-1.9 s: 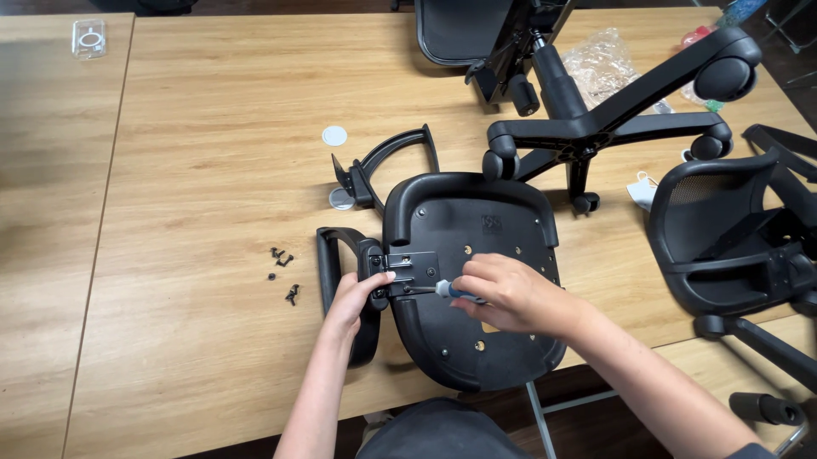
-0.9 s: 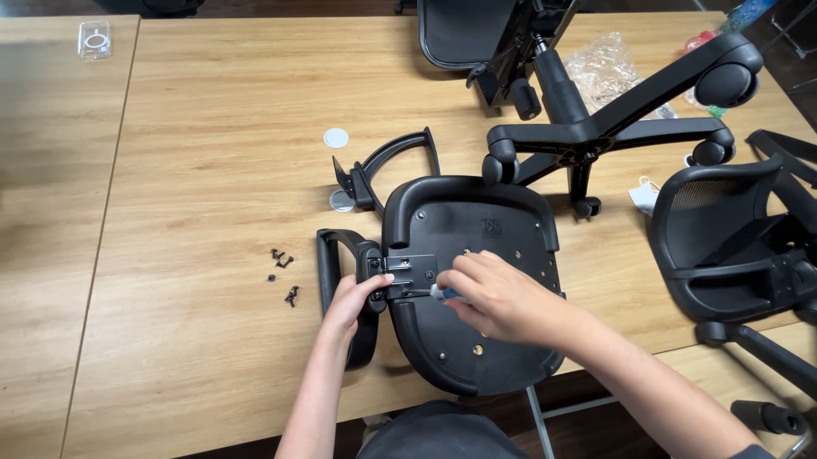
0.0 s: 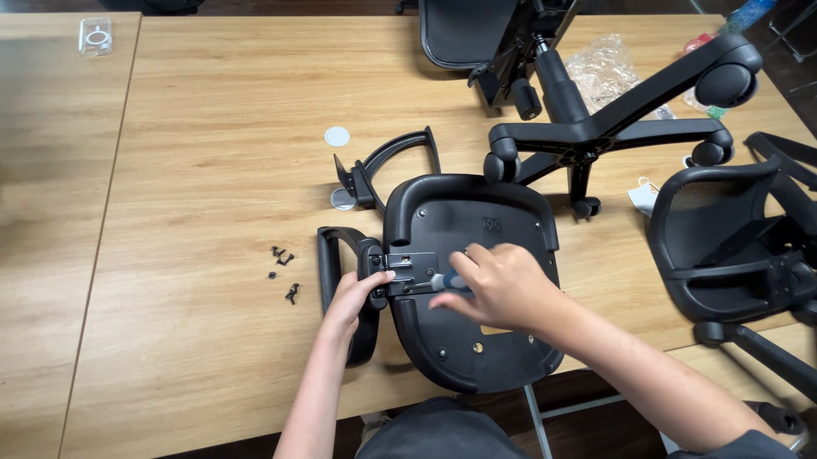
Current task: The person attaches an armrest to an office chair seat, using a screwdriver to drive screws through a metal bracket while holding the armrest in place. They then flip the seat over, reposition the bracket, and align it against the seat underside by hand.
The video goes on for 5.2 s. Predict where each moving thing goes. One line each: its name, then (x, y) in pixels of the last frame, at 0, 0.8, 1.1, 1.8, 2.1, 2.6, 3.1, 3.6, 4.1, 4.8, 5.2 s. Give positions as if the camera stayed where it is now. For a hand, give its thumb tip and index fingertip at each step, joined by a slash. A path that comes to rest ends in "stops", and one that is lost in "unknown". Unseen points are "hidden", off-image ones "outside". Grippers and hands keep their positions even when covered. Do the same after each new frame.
left hand: (390, 274)/(391, 276) (390, 274)/(390, 276) (391, 274)/(391, 276) (408, 293)/(410, 284) stops
right hand: (445, 304)/(472, 277) (447, 296)/(461, 271) (447, 296)/(475, 276) (447, 290)/(467, 263) (444, 286)/(454, 257) (452, 289)/(450, 262) (445, 287)/(458, 263) (447, 290)/(441, 266) (444, 275)/(457, 253) (443, 272)/(461, 253) (445, 275)/(447, 250)

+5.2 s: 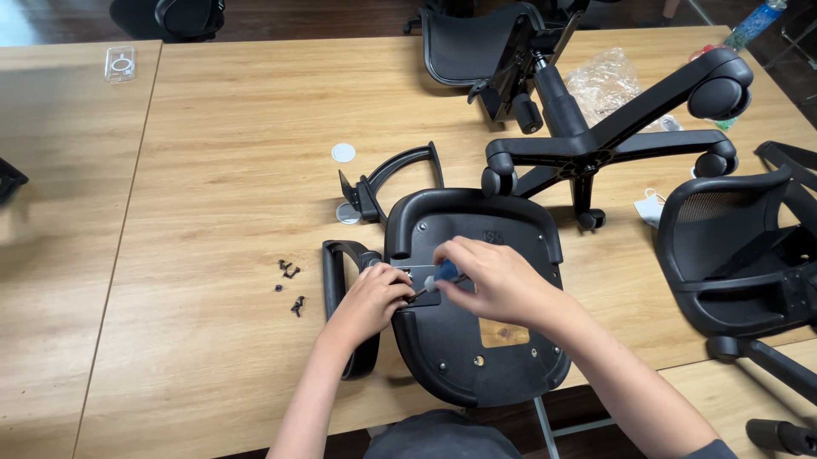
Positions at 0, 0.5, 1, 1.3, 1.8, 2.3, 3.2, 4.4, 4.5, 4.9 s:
blue and white screwdriver: (434, 280) (436, 284) (435, 282) (455, 273) (465, 267) (473, 269) (490, 256) (482, 265) (478, 265) (473, 266)
small black screw: hidden hidden hidden hidden hidden hidden hidden (303, 302) (299, 318) (300, 320)
left hand: (407, 307)/(409, 295) (414, 311)/(400, 295) (414, 310)/(406, 297) (419, 310)/(401, 284) (415, 304)/(407, 294) (421, 293)/(402, 307) (414, 298)/(404, 300) (308, 301)/(304, 304) (299, 320)/(294, 320) (306, 324)/(297, 323)
right hand: (438, 285)/(440, 260) (445, 296)/(442, 269) (438, 285)/(442, 263) (466, 275)/(467, 253) (472, 269)/(476, 250) (475, 273)/(483, 255) (494, 250)/(504, 236) (490, 260)/(501, 245) (487, 259)/(499, 245) (483, 260)/(496, 248)

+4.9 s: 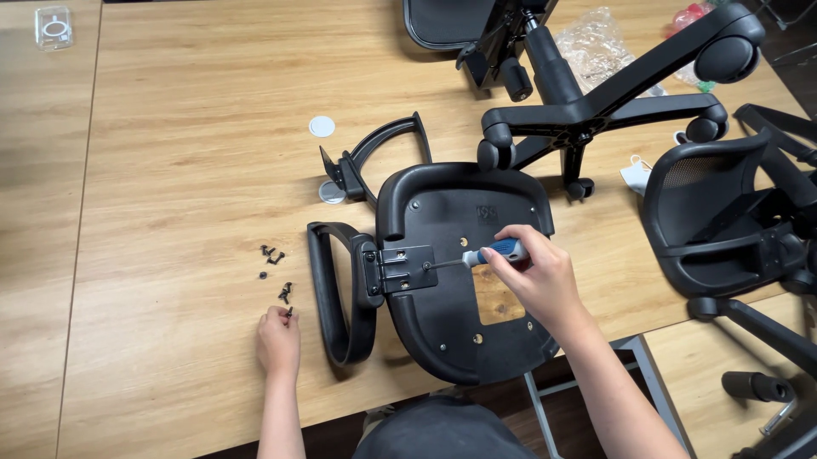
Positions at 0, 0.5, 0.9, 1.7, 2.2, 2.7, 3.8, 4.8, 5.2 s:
blue and white screwdriver: (475, 258) (478, 257) (479, 260) (480, 260) (478, 259) (475, 259) (467, 265) (458, 258) (462, 261)
left hand: (295, 315)/(286, 314) (328, 275)/(327, 279) (378, 281)/(377, 278) stops
right hand: (485, 251)/(498, 237) (494, 245)/(506, 240) (493, 250)/(506, 242) (495, 243)/(507, 244) (493, 250)/(504, 244) (489, 250)/(504, 241) (475, 273)/(481, 259) (459, 269)/(473, 242) (465, 261)/(485, 243)

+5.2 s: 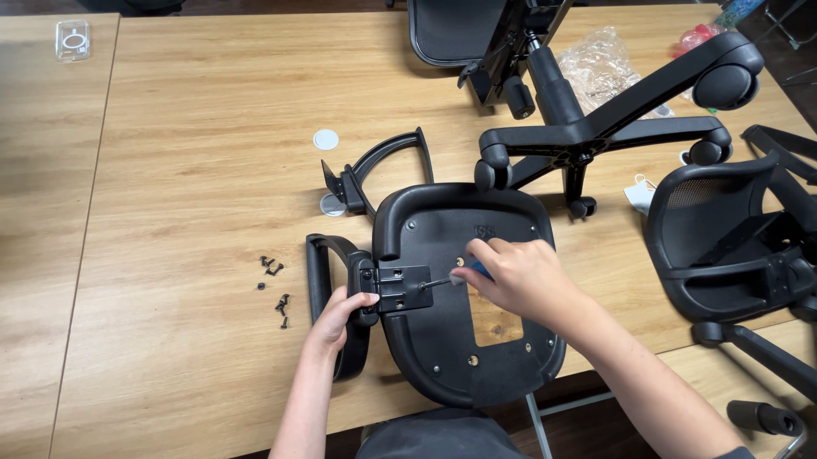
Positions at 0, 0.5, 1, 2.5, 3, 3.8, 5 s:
right hand: (463, 277)/(483, 259) (461, 291)/(464, 264) (457, 282)/(478, 258) (455, 281)/(452, 258) (452, 276)/(466, 257) (451, 284)/(452, 264) (457, 288)/(452, 265)

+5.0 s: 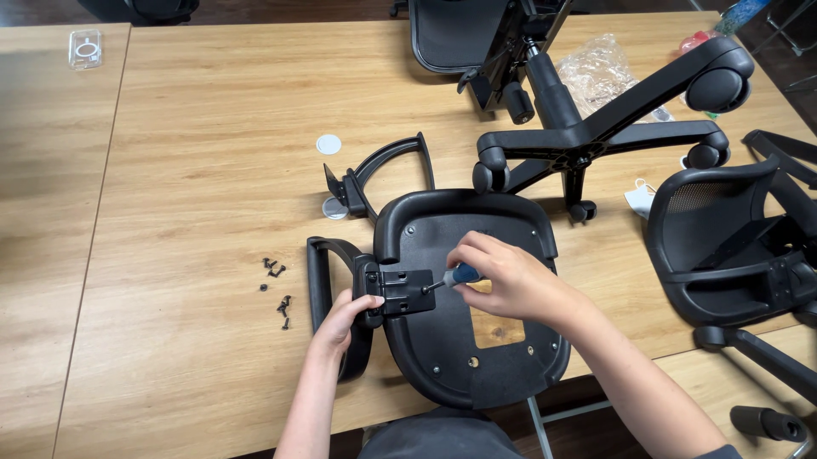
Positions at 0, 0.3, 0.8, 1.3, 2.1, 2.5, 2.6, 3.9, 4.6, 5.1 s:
blue and white screwdriver: (452, 277) (481, 263) (500, 278) (530, 313) (372, 218) (322, 243) (317, 246) (306, 231) (295, 251) (295, 251)
black loop armrest with bracket: (345, 298) (345, 297) (343, 298) (346, 297) (345, 307) (337, 297) (341, 293) (345, 299) (355, 286) (345, 293)
black chair seat: (470, 297) (470, 297) (470, 297) (470, 297) (470, 297) (470, 297) (470, 297) (470, 297) (478, 286) (487, 291)
small black screw: (425, 291) (428, 296) hidden hidden hidden hidden hidden hidden (303, 278) (303, 278)
left hand: (377, 300)/(385, 293) (377, 299)/(382, 293) (376, 300)/(379, 293) (376, 300)/(378, 291) (388, 305)/(386, 286) (384, 289)/(386, 277) (385, 289)/(388, 281) (390, 300)/(390, 279) (380, 300)/(385, 293) (358, 311)/(362, 296)
right hand: (457, 289)/(453, 266) (489, 259)/(494, 229) (473, 281)/(485, 272) (510, 306)/(513, 305) (319, 236)/(307, 233) (287, 277)/(281, 280) (287, 284)/(288, 287) (274, 286)/(251, 276) (476, 214)/(471, 195) (509, 236)/(517, 193)

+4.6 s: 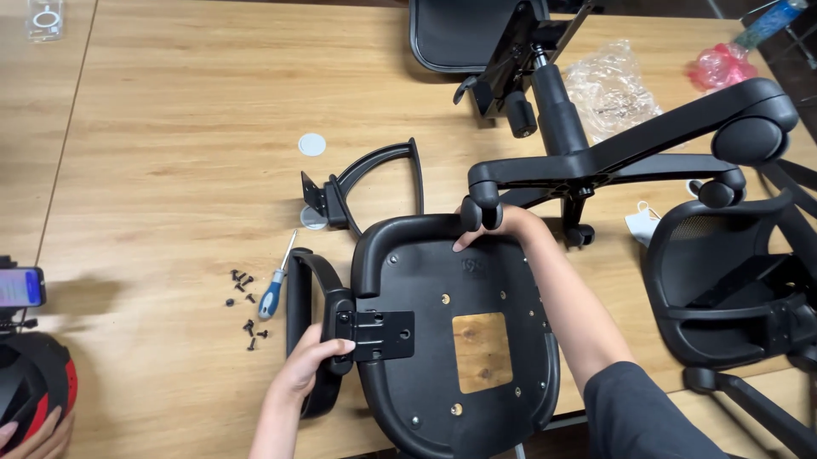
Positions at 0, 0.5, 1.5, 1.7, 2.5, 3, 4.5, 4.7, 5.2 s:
black loop armrest with bracket: (322, 326) (310, 334) (208, 324) (182, 337) (269, 438) (293, 398) (324, 426) (327, 426) (442, 409)
black chair seat: (454, 334) (461, 353) (491, 393) (482, 386) (534, 394) (533, 391) (489, 368) (489, 362) (517, 407)
left hand: (348, 344)/(354, 333) (322, 357)/(330, 336) (250, 440)/(261, 377) outside/(252, 395) outside outside outside outside (458, 448)/(453, 450)
right hand: (457, 251)/(454, 226) (490, 288)/(502, 238) (517, 457)/(555, 441) outside/(523, 449) outside/(570, 444) (576, 458)/(598, 431) (491, 451)/(494, 444) (487, 456)/(491, 438) (477, 430)/(437, 425)

